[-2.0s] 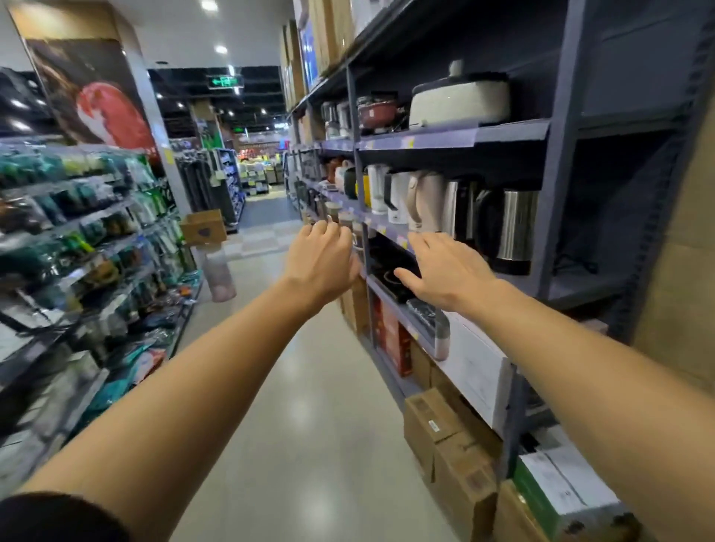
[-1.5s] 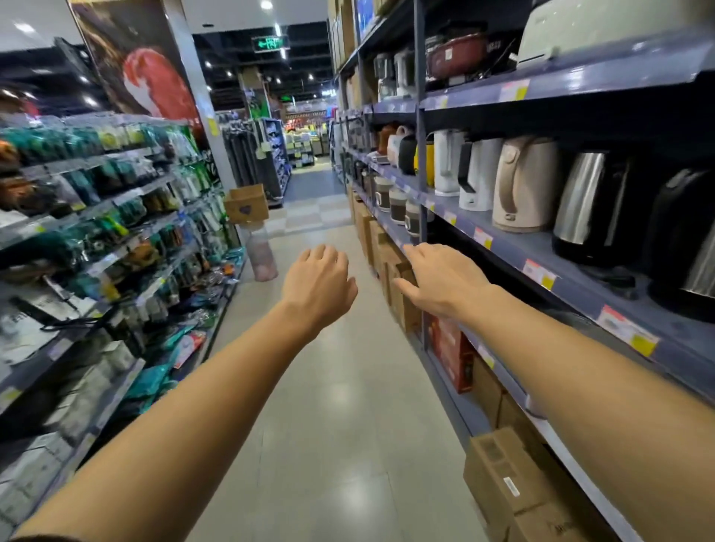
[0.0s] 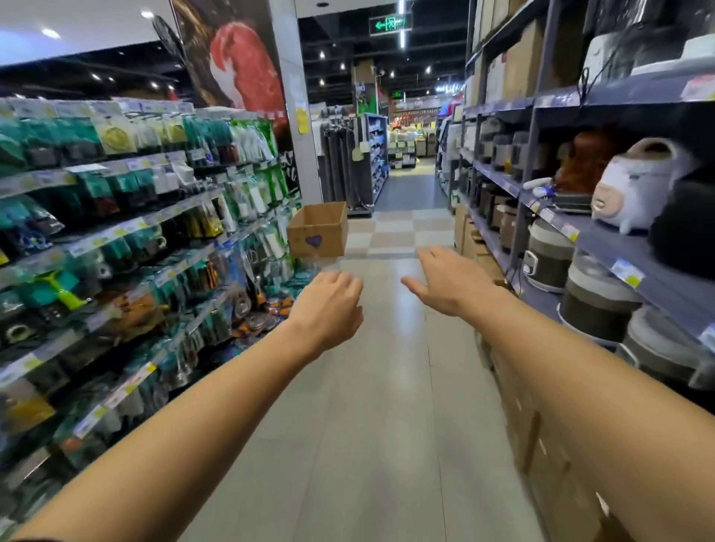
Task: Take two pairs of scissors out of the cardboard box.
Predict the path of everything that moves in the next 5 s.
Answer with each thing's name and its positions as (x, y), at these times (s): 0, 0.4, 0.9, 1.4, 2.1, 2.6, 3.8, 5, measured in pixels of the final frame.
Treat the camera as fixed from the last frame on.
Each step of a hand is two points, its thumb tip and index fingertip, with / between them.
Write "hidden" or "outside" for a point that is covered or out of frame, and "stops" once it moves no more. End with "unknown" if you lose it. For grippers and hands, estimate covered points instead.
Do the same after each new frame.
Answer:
left hand: (357, 307)/(349, 298) (397, 230)/(389, 224) (397, 215)/(391, 215) (380, 207)/(376, 208) (341, 201)/(336, 202) (324, 217)/(319, 219) (319, 236)/(314, 241) (321, 234)/(313, 237)
right hand: (404, 277)/(420, 256) (423, 222)/(431, 211) (419, 207)/(425, 202) (396, 205)/(401, 202) (356, 196)/(357, 195) (332, 205)/(333, 206) (318, 234)/(314, 236) (322, 230)/(314, 233)

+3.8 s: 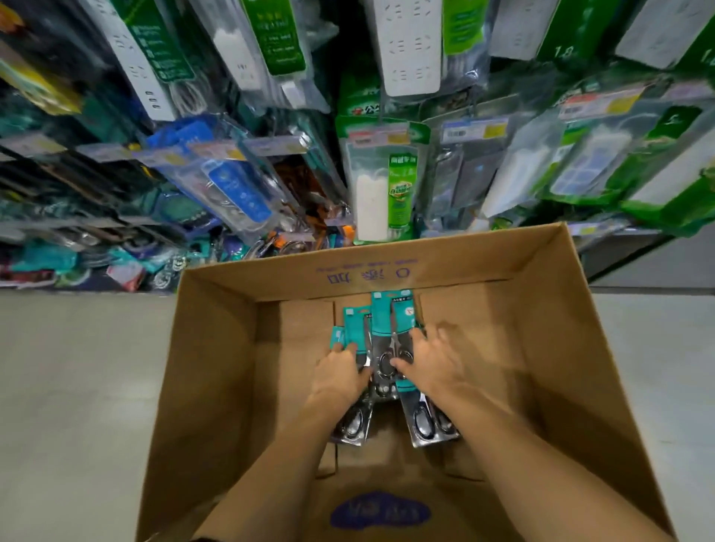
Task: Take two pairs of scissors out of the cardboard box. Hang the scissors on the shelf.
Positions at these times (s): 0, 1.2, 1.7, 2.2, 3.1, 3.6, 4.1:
scissors in teal and black pack: (355, 349) (355, 369) (321, 369) (224, 416) outside outside outside
scissors in teal and black pack: (402, 341) (407, 342) (386, 355) (299, 397) outside outside outside
left hand: (373, 364)/(356, 345) (354, 377)/(347, 344) (327, 397)/(314, 353) (237, 439)/(215, 395) outside outside outside
right hand: (390, 355)/(410, 331) (422, 369)/(419, 327) (398, 386)/(390, 342) (310, 435)/(311, 383) outside outside outside

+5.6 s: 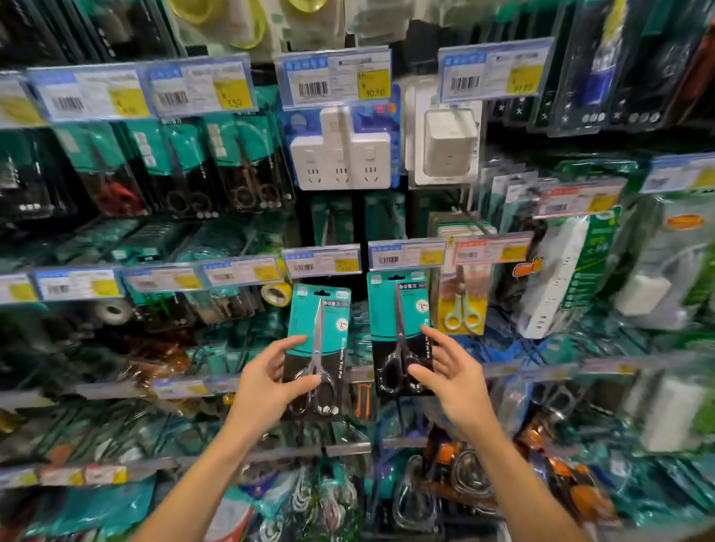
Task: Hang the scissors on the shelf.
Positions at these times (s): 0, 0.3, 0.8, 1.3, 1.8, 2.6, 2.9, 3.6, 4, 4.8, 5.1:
scissors in teal and black pack: (316, 352) (325, 348) (310, 335) (306, 336) (307, 334) (308, 328) (308, 329) (317, 331) (324, 341) (324, 334) (326, 333)
scissors in teal and black pack: (401, 334) (407, 326) (403, 308) (400, 304) (401, 287) (392, 261) (389, 254) (387, 244) stops
left hand: (324, 379)/(312, 337) (330, 372)/(318, 331) (313, 360)/(304, 318) (310, 363)/(300, 320) (309, 361)/(301, 320) (307, 351)/(303, 313) (307, 354)/(303, 314) (327, 350)/(310, 313) (325, 377)/(315, 331) (323, 367)/(314, 324) (326, 367)/(318, 325)
right hand: (410, 368)/(419, 327) (416, 358)/(428, 320) (409, 339)/(423, 300) (406, 334)/(419, 295) (407, 317)/(419, 284) (396, 289)/(401, 281) (391, 282)/(399, 275) (331, 353)/(342, 318) (340, 372)/(342, 333) (338, 367)/(340, 322) (340, 365)/(343, 321)

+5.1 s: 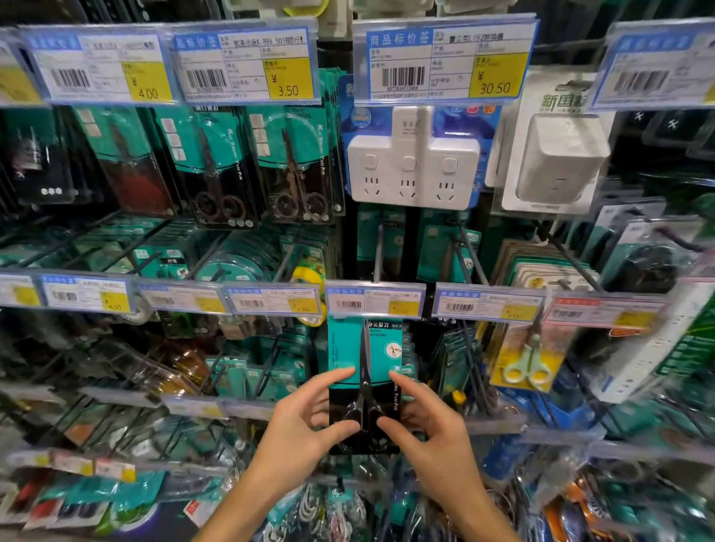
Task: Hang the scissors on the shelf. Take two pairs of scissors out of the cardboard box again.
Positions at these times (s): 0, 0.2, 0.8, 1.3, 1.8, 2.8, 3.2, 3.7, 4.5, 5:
scissors in teal and black pack: (365, 380) (371, 377) (370, 360) (372, 362) (374, 351) (374, 320) (377, 296) (378, 285) stops
left hand: (362, 424)/(357, 368) (365, 421)/(361, 366) (364, 398)/(360, 344) (365, 405)/(361, 344) (361, 400)/(360, 341) (362, 359)/(354, 320) (362, 337)/(351, 313) (365, 326)/(348, 297) (362, 399)/(365, 353) outside
right hand: (379, 420)/(388, 369) (383, 419)/(395, 368) (383, 399)/(393, 349) (384, 401)/(389, 356) (385, 395)/(394, 347) (384, 356)/(393, 322) (391, 323)/(402, 310) (390, 319)/(396, 300) (400, 396)/(420, 355) outside

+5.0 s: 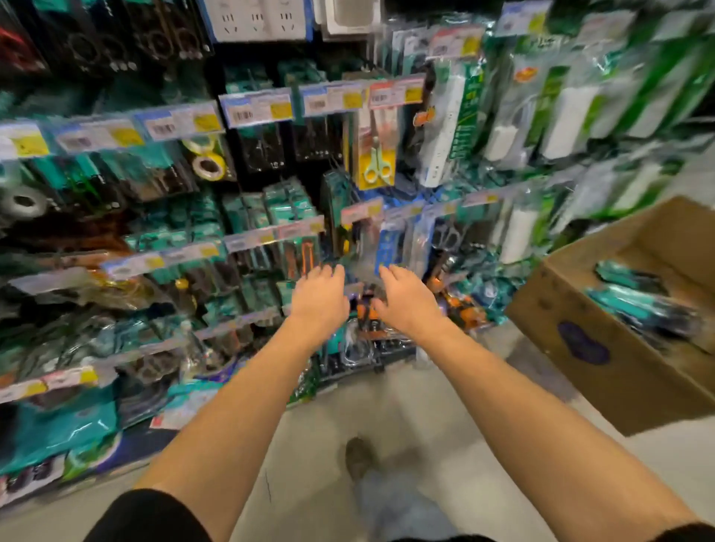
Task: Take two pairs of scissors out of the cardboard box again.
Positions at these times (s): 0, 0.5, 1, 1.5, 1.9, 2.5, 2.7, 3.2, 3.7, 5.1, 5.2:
scissors in teal and black pack: hidden hidden hidden hidden (606, 312) (606, 312) (606, 312) (609, 318) (623, 314) (646, 316) (650, 316)
scissors in teal and black pack: hidden hidden hidden hidden hidden (636, 307) (636, 307) (642, 304) (649, 291) (655, 290) (655, 290)
left hand: (345, 296)/(337, 269) (524, 351)/(516, 315) outside outside/(700, 311) (684, 308)/(659, 291) (646, 311)/(620, 297) (644, 313)/(616, 307) (650, 327)/(606, 307) (667, 323)/(624, 300) (709, 332)/(664, 302) (713, 335)/(672, 302)
right hand: (372, 296)/(384, 264) (556, 360)/(572, 333) outside outside (708, 307)/(705, 292) (664, 307)/(652, 294) (666, 315)/(640, 297) (673, 305)/(639, 291) (679, 296)/(653, 281) (697, 301)/(668, 275) (699, 301)/(670, 275)

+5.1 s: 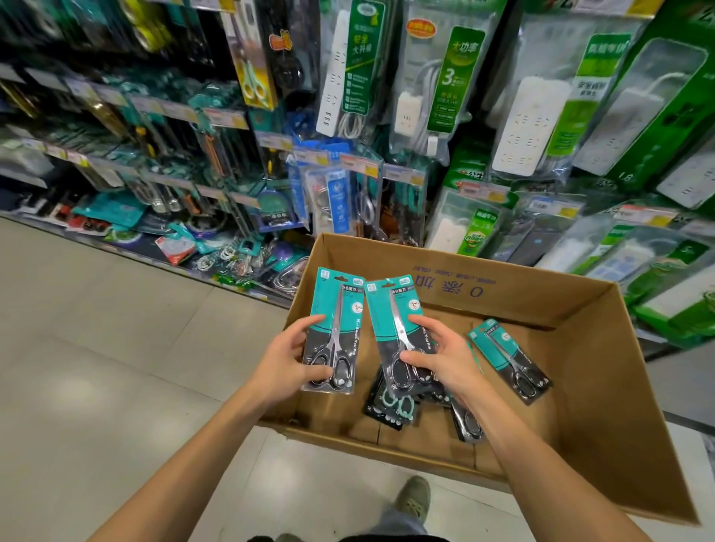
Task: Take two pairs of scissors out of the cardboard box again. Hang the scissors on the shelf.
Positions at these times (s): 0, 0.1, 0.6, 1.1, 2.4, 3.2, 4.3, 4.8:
scissors in teal and black pack: (334, 332) (324, 328) (201, 323) (63, 312) (76, 115) (120, 84) (158, 81) (160, 76)
scissors in teal and black pack: (402, 335) (394, 331) (290, 311) (152, 292) (120, 116) (162, 89) (191, 48) (197, 54)
left hand: (337, 372)/(329, 317) (326, 371)/(317, 314) (190, 376)/(174, 314) (47, 369)/(14, 310) (43, 131)/(44, 96) (86, 90)/(93, 58) (133, 87)/(138, 58) (133, 76)/(144, 55)
right hand: (400, 361)/(406, 320) (391, 358)/(397, 317) (273, 343)/(286, 295) (128, 326)/(127, 278) (88, 125)/(106, 95) (136, 95)/(149, 70) (173, 56)/(177, 27) (178, 64)/(184, 34)

